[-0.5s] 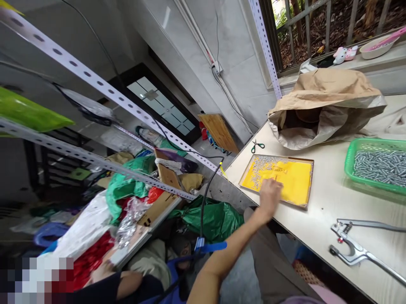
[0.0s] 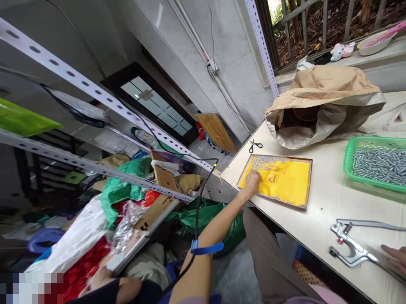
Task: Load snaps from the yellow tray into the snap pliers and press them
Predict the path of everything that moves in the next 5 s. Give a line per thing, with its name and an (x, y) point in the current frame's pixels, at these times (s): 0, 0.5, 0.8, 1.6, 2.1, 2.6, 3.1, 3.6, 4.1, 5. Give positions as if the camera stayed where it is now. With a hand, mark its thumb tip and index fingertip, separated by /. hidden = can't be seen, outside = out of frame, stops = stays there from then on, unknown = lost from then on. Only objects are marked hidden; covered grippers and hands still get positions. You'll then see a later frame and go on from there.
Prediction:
silver snap pliers: (357, 245) (352, 244) (350, 244) (348, 248) (345, 249) (346, 251) (346, 250) (369, 260) (351, 234) (353, 241)
small metal snap: hidden (274, 182) (333, 240) (338, 250) (336, 254) (336, 255) hidden hidden hidden hidden
left hand: (258, 177)/(259, 180) (274, 184)/(275, 186) (340, 245)/(328, 241) (337, 253)/(333, 255) (336, 256)/(331, 260) (331, 257)/(330, 260) (340, 256)/(334, 254) (380, 273)/(381, 258) (384, 276)/(394, 260) unknown

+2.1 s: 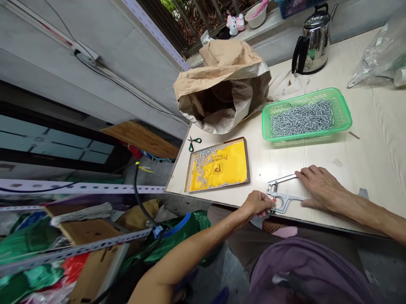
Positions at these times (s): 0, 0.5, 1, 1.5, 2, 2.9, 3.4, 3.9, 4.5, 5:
silver snap pliers: (284, 193) (285, 195) (285, 194) (297, 193) (285, 181) (286, 186) (287, 188) stops
small metal snap: hidden hidden hidden hidden hidden hidden hidden (228, 155) (273, 192) (272, 195)
left hand: (275, 203)/(271, 208) (272, 206)/(271, 209) (276, 202)/(273, 203) (298, 198)/(298, 188) (300, 199)/(303, 186) unknown
right hand: (298, 196)/(293, 175) (299, 202)/(293, 174) (303, 198)/(299, 185) (302, 194)/(299, 189) (301, 179)/(299, 172) (267, 158)/(261, 159) unknown

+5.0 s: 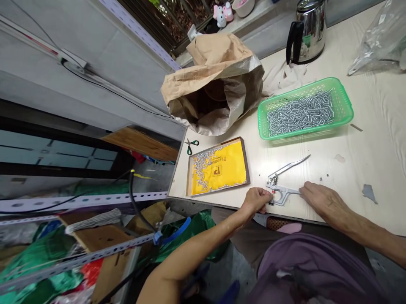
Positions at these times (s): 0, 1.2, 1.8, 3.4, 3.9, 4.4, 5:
silver snap pliers: (284, 187) (286, 188) (296, 185) (285, 183) stops
small metal snap: hidden hidden hidden hidden hidden (246, 178) (274, 192)
left hand: (273, 196)/(272, 198) (283, 197)/(279, 187) (299, 187)/(296, 183) (240, 174)/(243, 168) (214, 156)/(217, 159) (244, 178)/(245, 177) (273, 193)/(273, 195)
right hand: (311, 193)/(305, 201) (301, 191)/(298, 176) (300, 182)/(301, 185) unknown

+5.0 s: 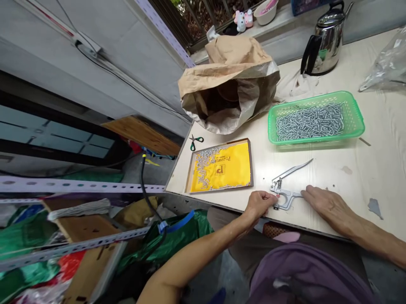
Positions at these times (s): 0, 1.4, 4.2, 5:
left hand: (277, 198)/(276, 201) (278, 204)/(275, 210) (213, 160)/(215, 164) (222, 165)/(222, 167)
right hand: (311, 196)/(304, 200) (305, 196)/(302, 180) (282, 160)/(275, 158) (217, 163)/(220, 167)

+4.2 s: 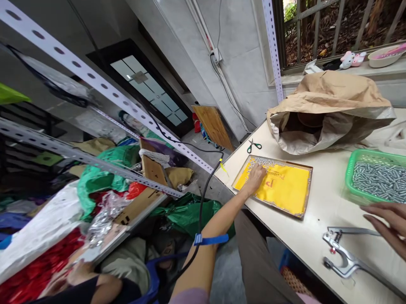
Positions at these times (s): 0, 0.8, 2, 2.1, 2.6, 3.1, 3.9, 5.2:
small metal snap: hidden (274, 180) (329, 254) (329, 255) (328, 260) (330, 264) hidden hidden
left hand: (266, 173)/(266, 177) (276, 182)/(275, 184) (331, 256)/(325, 256) (333, 257)/(325, 256) (329, 265)/(324, 265) (329, 266)/(328, 269) (360, 279)/(357, 254) outside/(397, 295)
right hand: (373, 221)/(358, 212) (274, 178)/(275, 184) outside/(374, 274) outside/(374, 276) outside/(378, 289) (370, 275)/(367, 242) (375, 278)/(374, 253) (355, 242)/(345, 242)

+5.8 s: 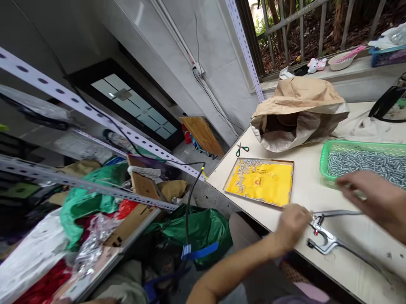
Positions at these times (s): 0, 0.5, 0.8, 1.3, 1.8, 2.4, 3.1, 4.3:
silver snap pliers: (330, 235) (328, 232) (328, 233) (329, 233) (329, 235) (326, 238) (326, 238) (329, 225)
small metal snap: hidden hidden (281, 179) (314, 236) (314, 239) (314, 245) (312, 246) hidden
left hand: (308, 216)/(310, 217) (273, 177)/(274, 179) (280, 183)/(283, 184) (319, 237)/(311, 237) (318, 245)/(310, 244) (318, 249)/(310, 249) (314, 247)/(308, 251) (357, 265)/(355, 241)
right hand: (341, 188)/(333, 185) (351, 252)/(341, 249) (362, 258)/(344, 250) (366, 258)/(348, 256) (365, 258)/(349, 256) (347, 254)/(340, 213) (350, 252)/(346, 224) (355, 226)/(350, 215)

